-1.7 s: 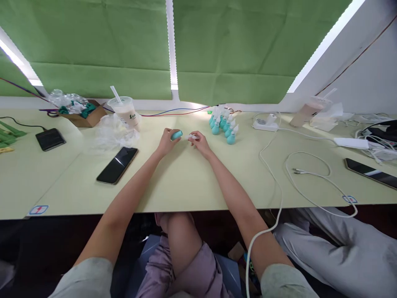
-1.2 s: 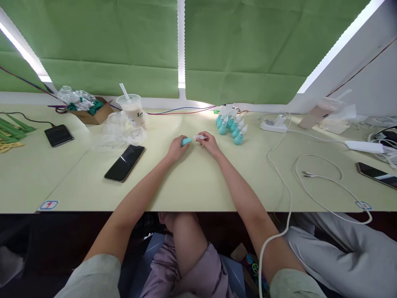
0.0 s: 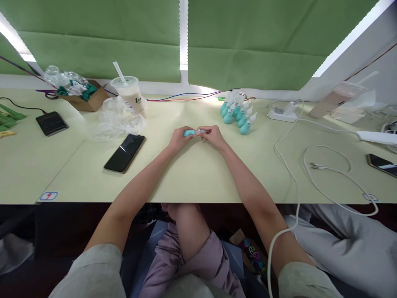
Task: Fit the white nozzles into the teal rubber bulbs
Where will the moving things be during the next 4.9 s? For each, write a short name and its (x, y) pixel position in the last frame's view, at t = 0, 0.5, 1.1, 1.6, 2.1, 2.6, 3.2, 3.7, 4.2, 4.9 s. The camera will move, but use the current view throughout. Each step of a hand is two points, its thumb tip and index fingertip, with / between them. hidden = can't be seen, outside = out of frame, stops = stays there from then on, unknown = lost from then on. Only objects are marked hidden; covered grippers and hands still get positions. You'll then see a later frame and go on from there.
teal rubber bulb: (189, 132) (191, 135) (194, 126) (195, 128) (202, 127) (205, 125) (209, 123) (226, 121) (229, 123) (229, 125)
white nozzle: (200, 132) (200, 134) (195, 116) (198, 116) (204, 115) (206, 113) (212, 111) (230, 109) (233, 113) (233, 115)
left hand: (196, 135)/(194, 132) (196, 138)/(195, 135) (193, 127)/(187, 116) (188, 122)/(191, 125) (185, 122)/(187, 123) (183, 122)/(186, 126) (182, 122)/(185, 126) (183, 124)/(185, 128) stops
right hand: (197, 133)/(196, 133) (196, 136)/(196, 136) (192, 130)/(195, 117) (192, 130)/(191, 126) (198, 127)/(198, 128) (200, 125)/(201, 126) (204, 124)/(205, 124) (222, 123)/(228, 118) (226, 125)/(232, 121) (205, 126)/(206, 129)

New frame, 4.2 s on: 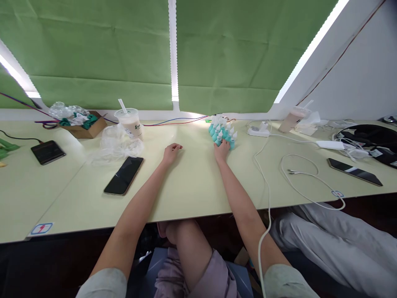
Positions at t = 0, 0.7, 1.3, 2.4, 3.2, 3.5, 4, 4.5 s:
teal rubber bulb: (218, 142) (218, 143) (218, 143) (219, 141) (188, 155) (187, 153) stops
white nozzle: (220, 133) (221, 135) (221, 135) (222, 131) (195, 151) (193, 148) (200, 146) (198, 148)
left hand: (179, 146)/(182, 149) (180, 146)/(182, 150) (182, 151)/(183, 155) (178, 147)/(179, 151) (191, 154)/(190, 151) (190, 152)/(189, 150) (188, 150)/(186, 149) (187, 152)/(186, 150)
right hand: (215, 143)/(220, 140) (198, 145)/(199, 148) (190, 155)/(192, 157) (215, 140)/(216, 137) (194, 153)/(195, 149) (194, 149)/(193, 147) (198, 147)/(197, 141) (198, 150)/(198, 148)

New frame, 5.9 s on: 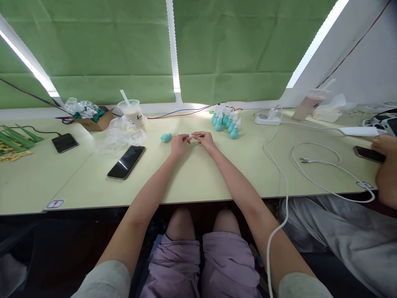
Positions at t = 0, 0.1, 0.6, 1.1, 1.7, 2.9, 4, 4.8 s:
teal rubber bulb: (166, 137) (166, 137) (166, 137) (166, 137) (166, 137) (166, 137) (185, 146) (185, 146)
white nozzle: (191, 137) (191, 136) (191, 136) (193, 136) hidden (190, 127) stops
left hand: (191, 137)/(192, 139) (190, 136)/(192, 141) (191, 137)/(191, 140) (192, 136)/(193, 137) (181, 121)/(183, 122) (187, 127)/(186, 119) (188, 137)/(190, 140) (187, 136)/(192, 142)
right hand: (191, 135)/(192, 135) (191, 135)/(192, 135) (191, 135)/(192, 134) (194, 134)/(195, 133) (200, 126)/(197, 125) (195, 129)/(194, 123) (191, 136)/(192, 133) (193, 134)/(193, 137)

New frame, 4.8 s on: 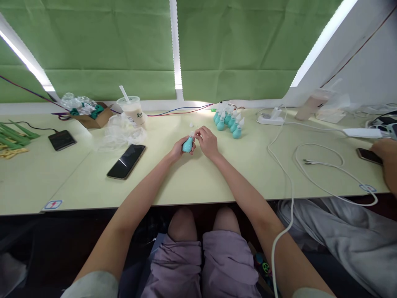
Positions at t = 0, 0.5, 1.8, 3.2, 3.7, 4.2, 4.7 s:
teal rubber bulb: (187, 146) (180, 141) (175, 133) (186, 121) (182, 122) (178, 124) (171, 124)
left hand: (189, 136)/(194, 142) (180, 132)/(183, 136) (175, 125)/(176, 126) (187, 122)/(188, 120) (182, 121)/(185, 122) (181, 122)/(180, 128) (173, 121)/(172, 120)
right hand: (195, 134)/(195, 137) (217, 124)/(216, 125) (199, 127)/(200, 125) (186, 116)/(186, 114) (180, 113)/(181, 108) (183, 112)/(182, 113) (183, 121)/(184, 120)

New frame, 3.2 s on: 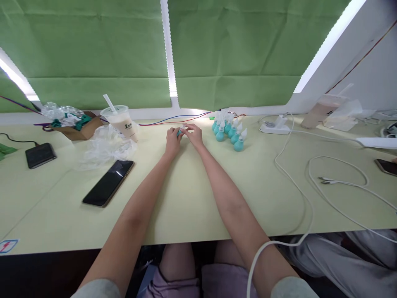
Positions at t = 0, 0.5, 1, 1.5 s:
teal rubber bulb: (180, 133) (177, 135) (174, 137) (166, 135)
left hand: (181, 134)/(183, 131) (177, 133)/(179, 134) (175, 133)/(174, 140) (167, 132)/(166, 130)
right hand: (181, 127)/(181, 124) (173, 125)/(174, 118) (177, 122)/(176, 123) (178, 132)/(179, 131)

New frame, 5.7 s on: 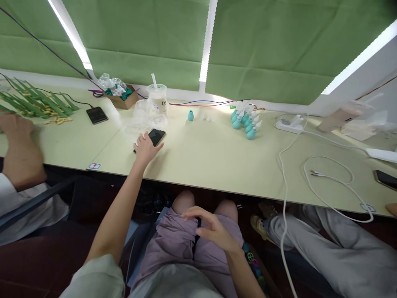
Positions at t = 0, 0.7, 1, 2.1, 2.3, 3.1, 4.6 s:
black smartphone: (151, 140) (160, 154) (162, 160) (167, 172) stops
left hand: (161, 144)/(147, 133) (172, 155)/(158, 144) (168, 172)/(152, 155) (175, 190)/(158, 181) (178, 193)/(162, 184) (154, 193)/(139, 186) (131, 213)/(131, 215)
right hand: (193, 232)/(187, 218) (191, 216)/(184, 211) (189, 207)/(181, 203) (193, 169)/(181, 159) (192, 168)/(181, 159) (192, 166)/(181, 159) (170, 194)/(167, 163)

